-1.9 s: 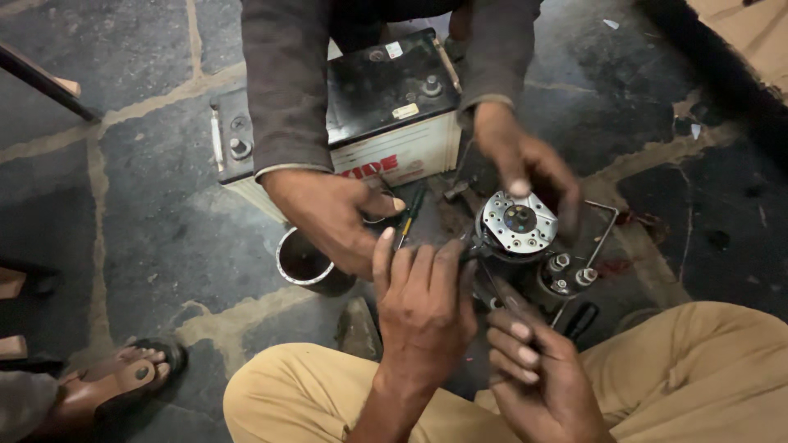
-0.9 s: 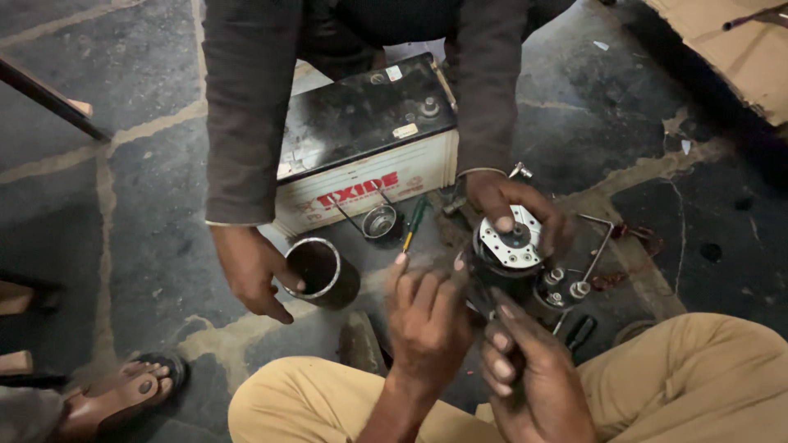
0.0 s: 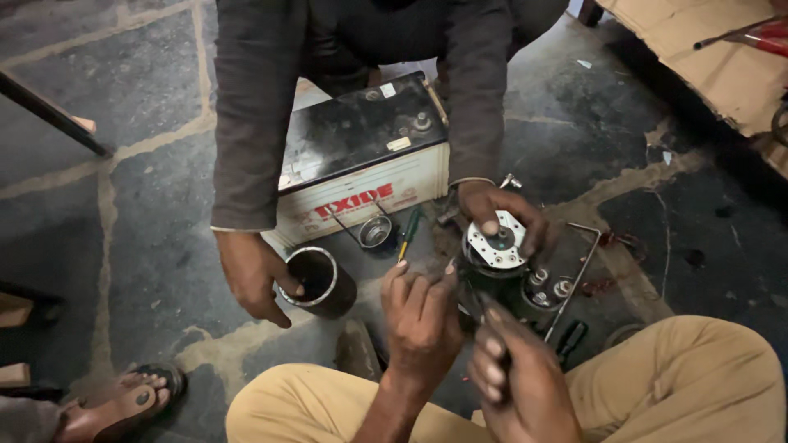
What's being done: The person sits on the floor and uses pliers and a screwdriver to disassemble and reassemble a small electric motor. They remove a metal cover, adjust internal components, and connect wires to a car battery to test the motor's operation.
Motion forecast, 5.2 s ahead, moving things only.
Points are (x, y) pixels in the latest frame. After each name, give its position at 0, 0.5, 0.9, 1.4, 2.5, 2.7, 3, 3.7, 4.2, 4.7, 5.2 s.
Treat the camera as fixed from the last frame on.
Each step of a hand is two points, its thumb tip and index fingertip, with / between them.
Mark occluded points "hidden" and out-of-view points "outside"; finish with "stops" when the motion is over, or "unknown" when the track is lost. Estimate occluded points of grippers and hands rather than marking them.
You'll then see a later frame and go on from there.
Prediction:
flat dark metal file: (478, 308) (472, 306) (485, 332) (495, 318) (479, 308) (474, 287) (477, 290) (534, 356) (466, 296) (460, 318) (468, 315)
left hand: (448, 292)/(451, 273) (445, 289)/(449, 272) (452, 283)/(444, 267) (458, 272)/(449, 271) (455, 281)/(452, 272) (455, 283)/(453, 269) (456, 284)/(452, 270) (457, 283)/(452, 264) (455, 284)/(453, 269) (454, 280)/(450, 274) (460, 281)/(462, 280)
right hand: (490, 303)/(478, 302) (492, 303)/(478, 300) (497, 344)/(487, 331) (497, 331)/(502, 296) (498, 326)/(488, 272) (500, 321)/(488, 269) (504, 324)/(487, 267) (513, 364)/(528, 331) (488, 303)/(483, 264) (480, 307)/(487, 274) (463, 321)/(478, 300)

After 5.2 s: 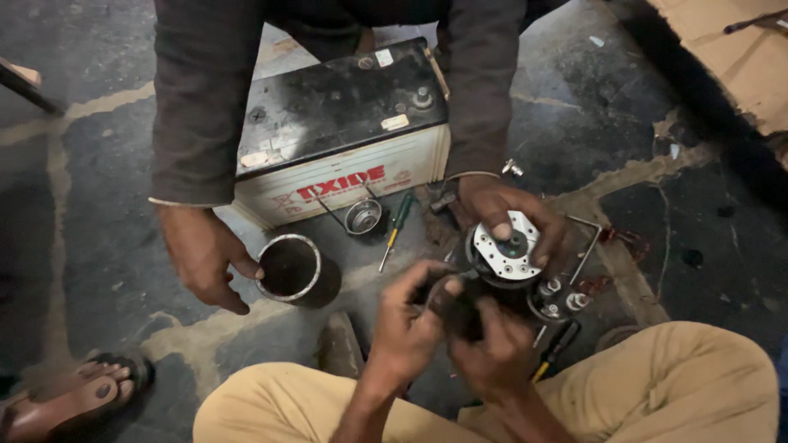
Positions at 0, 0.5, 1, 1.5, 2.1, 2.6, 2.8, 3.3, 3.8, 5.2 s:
dark-handled pliers: (438, 283) (449, 283) (445, 282) (461, 275) (459, 264) (463, 264) (463, 266) (468, 273) (462, 264) (453, 268)
flat dark metal file: (461, 314) (550, 373) (525, 344) (542, 331) (547, 322) (560, 306) (556, 295) (557, 301) (561, 311) (574, 352)
left hand: (457, 281)/(457, 279) (460, 289)/(455, 266) (473, 276)/(458, 258) (464, 277)/(459, 245) (451, 262)/(463, 255) (475, 273)/(478, 245) (483, 276)/(484, 247) (469, 280)/(480, 249) (483, 278)/(487, 244) (487, 269)/(478, 250)
right hand: (455, 319)/(472, 298) (527, 353)/(523, 350) (534, 342)/(512, 314) (562, 344)/(544, 328) (565, 335)/(554, 318) (560, 338)/(573, 306) (559, 330)/(570, 293) (564, 331)/(575, 300) (563, 314)/(560, 286) (581, 378)/(587, 359)

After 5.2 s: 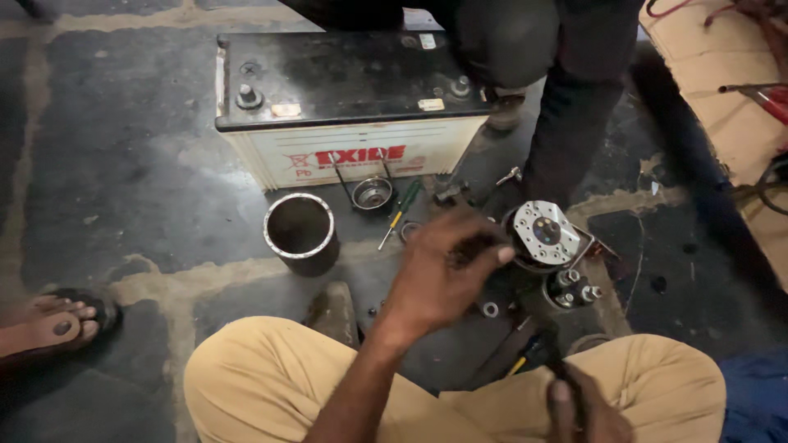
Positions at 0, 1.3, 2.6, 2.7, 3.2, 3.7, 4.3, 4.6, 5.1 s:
dark-handled pliers: (473, 250) (491, 267) (475, 269) (476, 268) (481, 271) (487, 266) (496, 271) (500, 268) (495, 263)
flat dark metal file: (553, 351) (543, 302) (522, 284) (524, 286) (519, 277) (508, 263) (531, 278) (533, 264) (546, 237)
left hand: (507, 254)/(499, 236) (502, 263)/(494, 251) (497, 259)/(494, 254) (494, 258)/(492, 251) (494, 263)/(489, 252) (489, 273)/(488, 254) (489, 276)/(486, 253) (483, 277)/(486, 250) (490, 275)/(484, 257)
right hand: (556, 375)/(564, 358) (562, 317)/(547, 271) (540, 306)/(527, 243) (544, 304)/(530, 245) (543, 302)/(517, 237) (542, 304)/(514, 234) (563, 315)/(520, 240) (564, 297)/(516, 232) (575, 267)/(560, 216)

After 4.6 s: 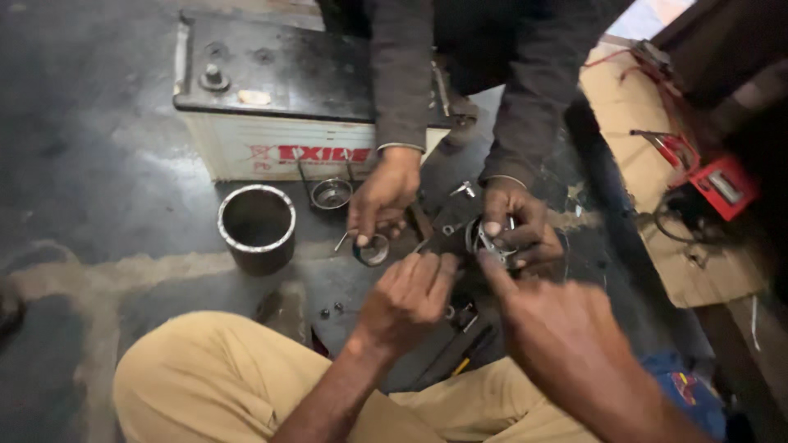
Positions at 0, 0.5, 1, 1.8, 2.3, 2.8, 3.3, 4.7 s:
dark-handled pliers: (456, 271) (452, 266) (444, 251) (437, 289) (450, 293) (444, 299) (441, 280) (432, 270)
flat dark metal file: (485, 267) (499, 243) (471, 336) (468, 325) (488, 318) (497, 329) (483, 308) (451, 303)
left hand: (440, 278)/(443, 253) (446, 277)/(442, 259) (472, 262)/(458, 242) (442, 262)/(440, 255) (432, 285)/(448, 259) (442, 282)/(439, 276) (441, 290)/(435, 283) (438, 259)/(445, 257)
right hand: (511, 298)/(471, 238) (522, 270)/(511, 225) (473, 344)/(478, 316) (450, 304)/(436, 294) (461, 301)/(451, 291) (472, 303)/(456, 304) (455, 288)/(453, 284) (462, 305)/(465, 273)

